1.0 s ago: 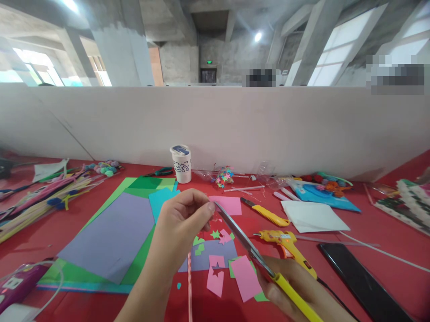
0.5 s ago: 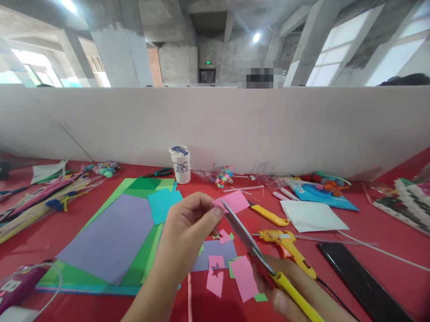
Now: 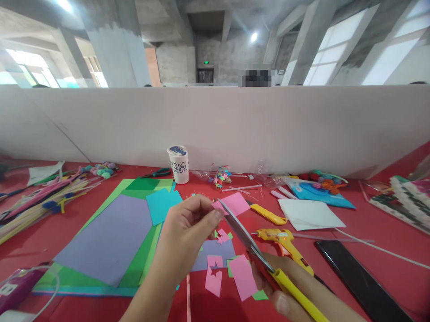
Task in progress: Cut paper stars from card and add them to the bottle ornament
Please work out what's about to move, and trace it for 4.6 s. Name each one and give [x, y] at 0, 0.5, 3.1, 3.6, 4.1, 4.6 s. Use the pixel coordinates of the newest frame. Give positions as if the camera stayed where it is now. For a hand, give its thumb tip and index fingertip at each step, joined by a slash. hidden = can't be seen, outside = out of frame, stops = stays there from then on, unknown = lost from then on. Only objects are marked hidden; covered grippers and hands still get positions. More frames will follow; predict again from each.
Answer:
small pink card piece with star shape: [230, 205] [232, 199] [218, 204] stops
left hand: [220, 210]/[218, 221] [225, 208]/[221, 220] [216, 204]/[216, 209] stops

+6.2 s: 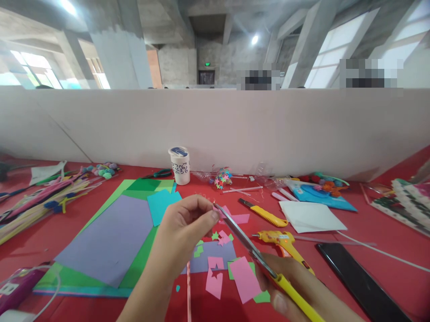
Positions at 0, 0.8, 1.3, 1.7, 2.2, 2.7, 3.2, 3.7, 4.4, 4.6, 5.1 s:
yellow and red handled scissors: hidden [270, 264] [267, 262] [266, 264] [268, 261] [265, 264] [263, 266] [262, 267] [309, 247] [302, 247] [262, 263]
small pink card piece with star shape: [222, 211] [226, 210] [222, 210] [222, 209] [233, 207] [235, 205] [233, 204] [233, 204] [269, 246] [266, 253] [222, 267]
left hand: [218, 210]/[217, 217] [222, 210]/[221, 219] [217, 209]/[216, 219] [217, 208]/[217, 218] [222, 206]/[222, 216] [223, 206]/[221, 218] [224, 205]/[222, 217] [224, 207]/[222, 218] [273, 243]/[263, 253] [271, 252]/[259, 259] [222, 277]/[216, 280]

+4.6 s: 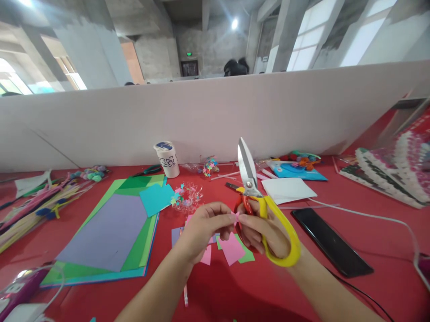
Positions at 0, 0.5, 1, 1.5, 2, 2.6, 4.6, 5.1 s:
yellow and red handled scissors: [258, 206] [243, 237] [237, 229] [230, 226] [237, 221] stops
small pink card piece with star shape: [236, 217] [208, 239] [199, 239] hidden hidden [197, 233] hidden hidden
clear plastic bottle ornament with paper stars: [187, 198] [187, 198] [187, 198] [187, 198] [187, 198] [187, 198] [200, 181] [203, 172]
left hand: [238, 215]/[231, 223] [208, 247]/[204, 250] [199, 240]/[196, 244] [202, 247]/[203, 251] [200, 241]/[200, 247] [196, 232]/[195, 239] unknown
right hand: [237, 211]/[245, 226] [241, 233]/[246, 234] [241, 229]/[246, 228] [235, 223]/[237, 224] [213, 216]/[213, 211] [213, 212]/[214, 209] [223, 174]/[219, 173] [227, 183]/[219, 185]

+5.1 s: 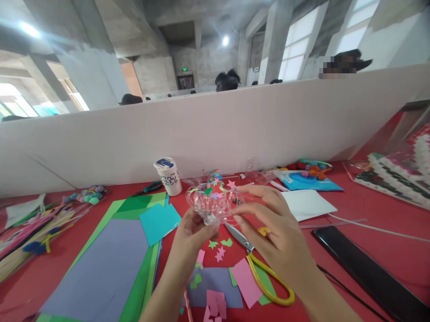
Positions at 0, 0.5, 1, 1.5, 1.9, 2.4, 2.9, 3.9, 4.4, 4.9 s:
clear plastic bottle ornament with paper stars: [212, 201] [216, 209] [213, 210] [211, 203] [215, 203] [220, 205] [221, 206] [219, 204] [222, 209] [221, 209]
left hand: [218, 223]/[213, 219] [223, 230]/[218, 220] [213, 235]/[211, 223] [213, 224]/[206, 214] [211, 227]/[202, 220] [213, 229]/[208, 223] [216, 230]/[214, 226] [210, 226]/[209, 215] [215, 233]/[212, 227] [215, 233]/[210, 225]
right hand: [243, 215]/[234, 219] [245, 215]/[239, 220] [241, 217]/[237, 224] [250, 222]/[243, 224] [243, 225]/[241, 230] [242, 226]/[243, 233] [249, 223]/[249, 232] [237, 232]/[233, 239] [244, 233]/[243, 242] [239, 239]/[236, 248]

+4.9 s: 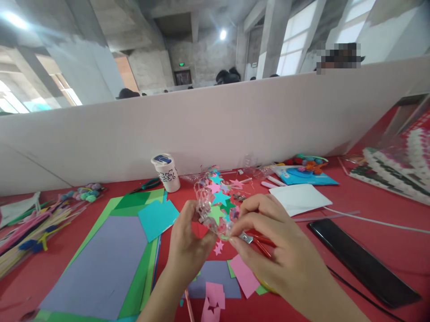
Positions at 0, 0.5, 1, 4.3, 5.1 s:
clear plastic bottle ornament with paper stars: [219, 202] [229, 211] [218, 198] [220, 234] [220, 214]
left hand: [213, 227]/[208, 219] [225, 233]/[219, 227] [218, 217]/[210, 211] unknown
right hand: [237, 231]/[234, 240] [254, 212]/[255, 225] [259, 205]/[255, 205] [229, 251]/[217, 197] [220, 226]/[217, 203]

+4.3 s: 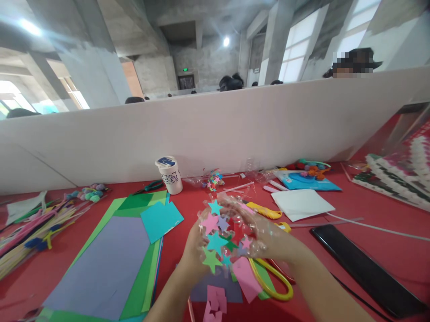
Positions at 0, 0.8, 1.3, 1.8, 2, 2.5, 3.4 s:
clear plastic bottle ornament with paper stars: [224, 236] [224, 216] [228, 205] [223, 201] [221, 202] stops
right hand: [232, 253]/[221, 200] [223, 229]/[220, 206] [228, 231]/[221, 214] [225, 222]/[222, 217] [224, 229]/[220, 223] [223, 231]/[217, 228] [228, 225]/[215, 224]

